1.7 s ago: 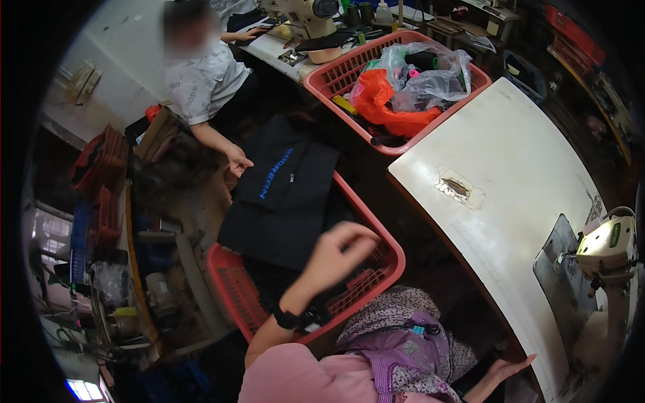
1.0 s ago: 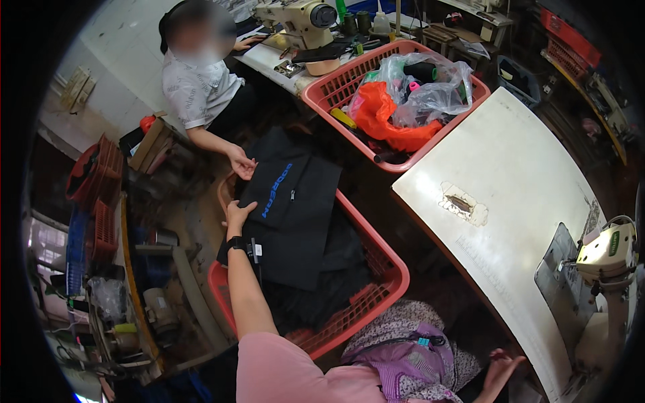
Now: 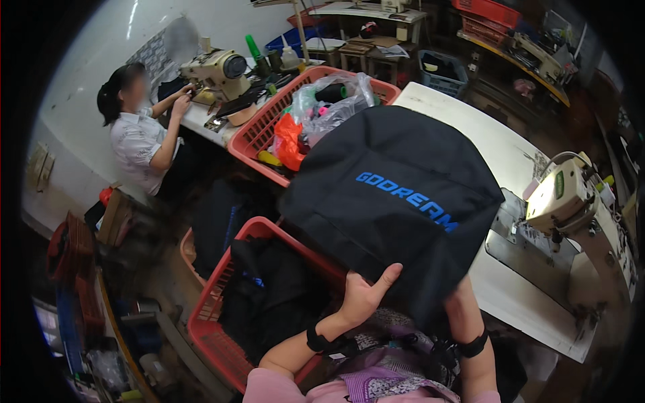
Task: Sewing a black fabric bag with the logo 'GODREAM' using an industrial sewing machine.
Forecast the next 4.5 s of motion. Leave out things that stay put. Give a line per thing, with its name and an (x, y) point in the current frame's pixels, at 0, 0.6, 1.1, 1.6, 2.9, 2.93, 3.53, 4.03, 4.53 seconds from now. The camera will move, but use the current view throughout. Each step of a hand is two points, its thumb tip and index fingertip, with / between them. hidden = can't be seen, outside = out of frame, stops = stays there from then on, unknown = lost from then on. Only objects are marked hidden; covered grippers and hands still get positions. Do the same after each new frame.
black fabric panel with blue GODREAM logo: (395, 207) (394, 204) (403, 198) (404, 197) (405, 203) stops
left hand: (393, 264)/(389, 253) (403, 252)/(411, 249) (384, 266)/(386, 255) (326, 232)/(328, 228) (342, 251)/(345, 246) (337, 251)/(342, 247) (324, 254)/(330, 247) (334, 255)/(330, 243) (332, 253)/(337, 251)
right hand: (432, 246)/(418, 236) (456, 305)/(454, 302) (427, 266)/(423, 242) (441, 266)/(426, 245) (431, 275)/(430, 261) (431, 275)/(431, 261) (431, 276)/(436, 257) (430, 275)/(436, 260) (432, 276)/(440, 270)

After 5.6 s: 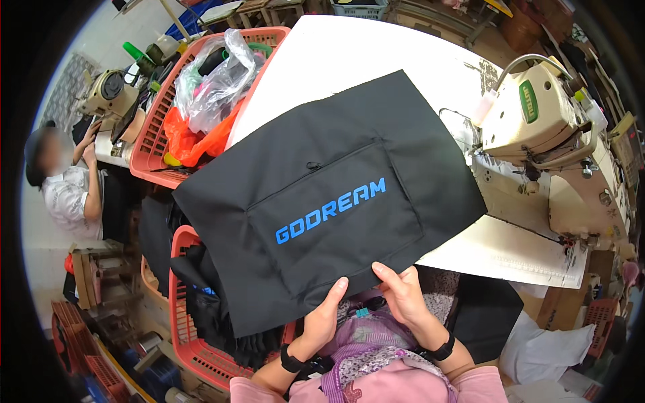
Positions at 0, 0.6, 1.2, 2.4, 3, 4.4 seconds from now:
black fabric panel with blue GODREAM logo: (330, 207) (329, 207) (328, 207) (326, 201) (326, 194) (336, 163)
left hand: (342, 281)/(345, 267) (339, 283)/(339, 264) (336, 283)/(337, 264) (313, 282)/(304, 262) (309, 272)/(305, 255) (292, 253)/(300, 242)
right hand: (376, 265)/(372, 260) (376, 268)/(372, 253) (372, 271)/(369, 254) (396, 253)/(381, 251) (411, 267)/(394, 273) (596, 253)/(590, 242)

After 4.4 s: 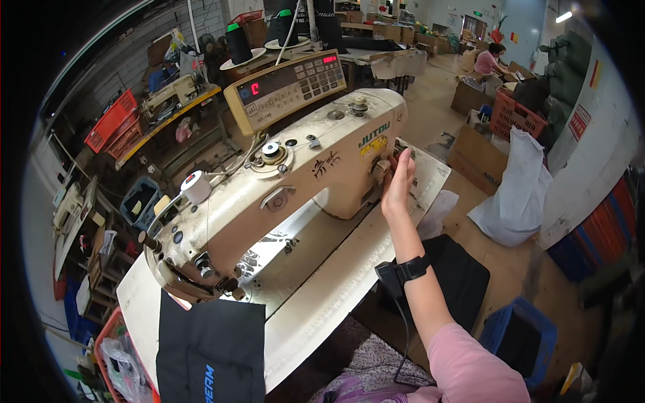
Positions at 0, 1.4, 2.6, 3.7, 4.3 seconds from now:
black fabric panel with blue GODREAM logo: (212, 363) (218, 384) (214, 395) (226, 383) (218, 385)
right hand: (409, 154)/(399, 154) (383, 178)/(400, 171) (246, 347)/(249, 344) (248, 334)/(240, 330) (248, 354)/(243, 346)

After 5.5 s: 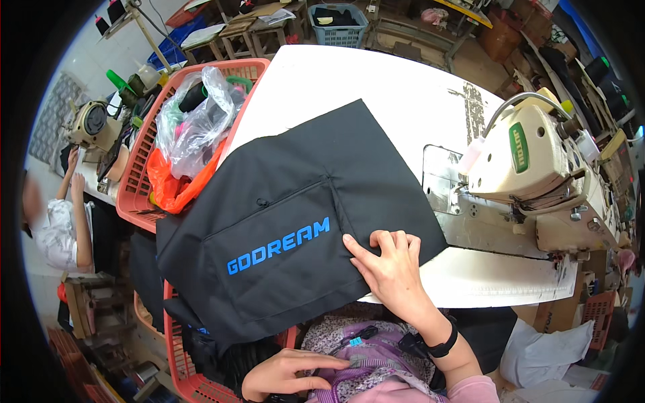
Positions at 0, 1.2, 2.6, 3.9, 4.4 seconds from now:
black fabric panel with blue GODREAM logo: (290, 234) (406, 211) stops
stack of plain black fabric panels: (484, 338) (484, 338) (484, 338) (484, 343) (496, 355)
left hand: (327, 383)/(343, 361) (343, 282)/(331, 239) (347, 236)/(336, 193) (450, 309)/(473, 298) (454, 318)/(477, 310)
right hand: (358, 261)/(349, 239) (365, 265)/(368, 251) (437, 334)/(455, 330) (442, 365)/(435, 355) (471, 376)/(467, 378)

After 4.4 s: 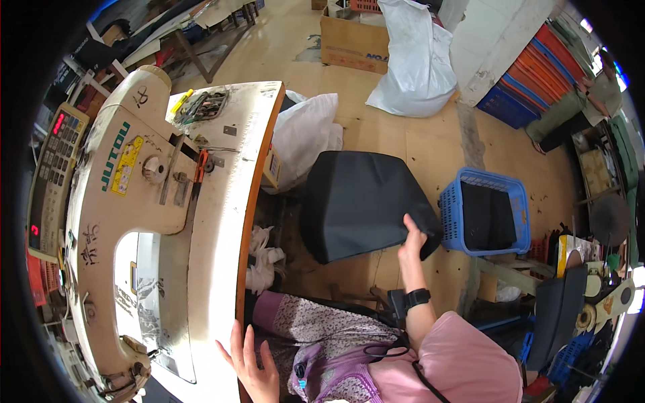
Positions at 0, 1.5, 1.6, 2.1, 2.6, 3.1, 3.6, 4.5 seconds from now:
stack of plain black fabric panels: (365, 205) (417, 251) (392, 229) (351, 210) (353, 205) (359, 198) (345, 208) (333, 201)
left hand: (262, 348)/(250, 328) (382, 302)/(384, 269) (359, 263)/(355, 227) (289, 321)/(281, 304) (330, 280)/(328, 269) (336, 227)/(315, 227) (323, 227)/(309, 227) (291, 232)/(282, 231)
right hand: (405, 214)/(412, 211) (486, 239)/(480, 220) (454, 208)/(442, 191) (378, 178)/(375, 163) (368, 211)/(368, 190) (367, 213)/(369, 193) (412, 248)/(403, 248) (411, 248)/(415, 251)

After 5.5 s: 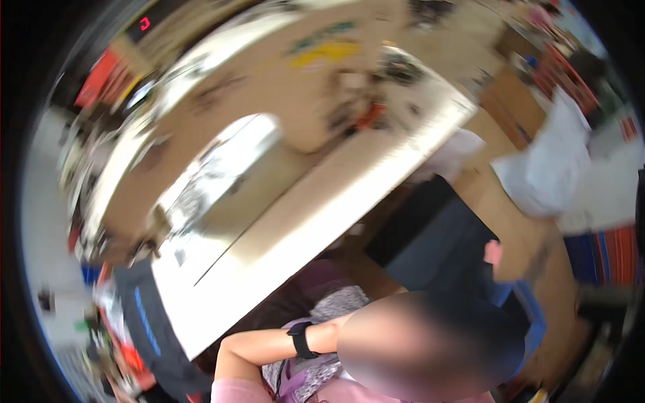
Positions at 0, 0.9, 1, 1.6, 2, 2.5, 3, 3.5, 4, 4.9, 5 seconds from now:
single plain black fabric panel: (459, 297) (254, 280) (260, 278) (257, 289) (256, 286) (245, 273) (237, 261) (235, 262) (239, 272) (249, 247) (252, 252)
left hand: (413, 338)/(445, 333) (243, 313)/(221, 292) (246, 310)/(224, 289) (256, 316)/(234, 293) (256, 313)/(234, 290) (241, 298)/(217, 274) (238, 302)/(216, 285) (226, 312)/(216, 318) (234, 326)/(225, 313) (207, 292)/(212, 294) (211, 298)/(219, 310)
right hand: (488, 255)/(478, 242) (319, 268)/(322, 246) (328, 261)/(334, 235) (219, 229)/(224, 226) (231, 237)/(218, 234) (256, 287)/(236, 254) (242, 246)/(224, 213) (247, 263)/(225, 229) (236, 251)/(217, 217) (373, 329)/(375, 321) (374, 328)/(376, 319)

